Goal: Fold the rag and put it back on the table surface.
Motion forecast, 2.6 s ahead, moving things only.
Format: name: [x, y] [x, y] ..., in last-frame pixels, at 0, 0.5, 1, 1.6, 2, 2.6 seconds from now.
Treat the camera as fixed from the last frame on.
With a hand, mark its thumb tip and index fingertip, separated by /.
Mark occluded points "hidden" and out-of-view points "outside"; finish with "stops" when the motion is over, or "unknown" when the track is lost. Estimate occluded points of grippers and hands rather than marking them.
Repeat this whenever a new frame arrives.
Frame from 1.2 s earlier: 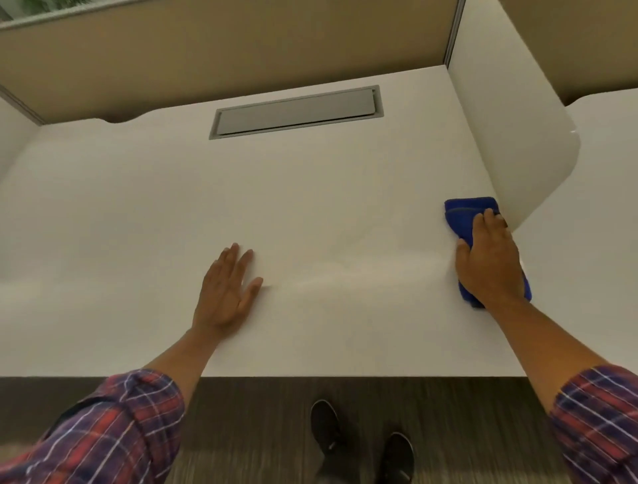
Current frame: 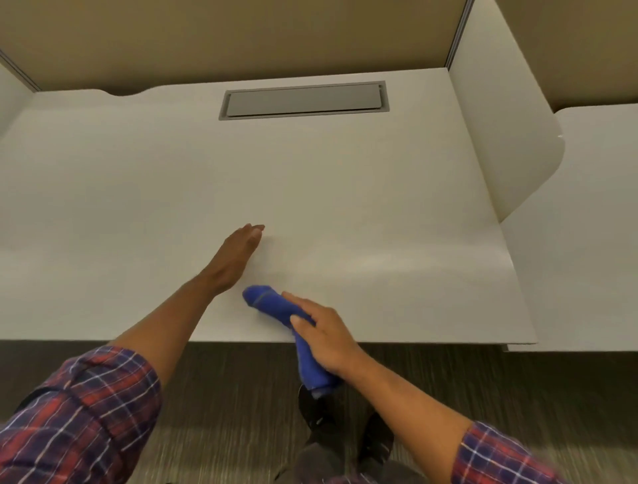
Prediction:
blue rag: [297, 331] [392, 277] [287, 305] [349, 211] [368, 173] [394, 156]
left hand: [257, 231]/[262, 228] [260, 245]/[283, 251] [257, 236]/[270, 247] [357, 258]/[344, 221] [353, 150]/[365, 141] [366, 150]/[364, 149]
right hand: [294, 319]/[284, 296] [391, 274]/[390, 249] [287, 298]/[281, 275] [361, 201]/[360, 189] [418, 154]/[400, 174] [423, 151]/[421, 149]

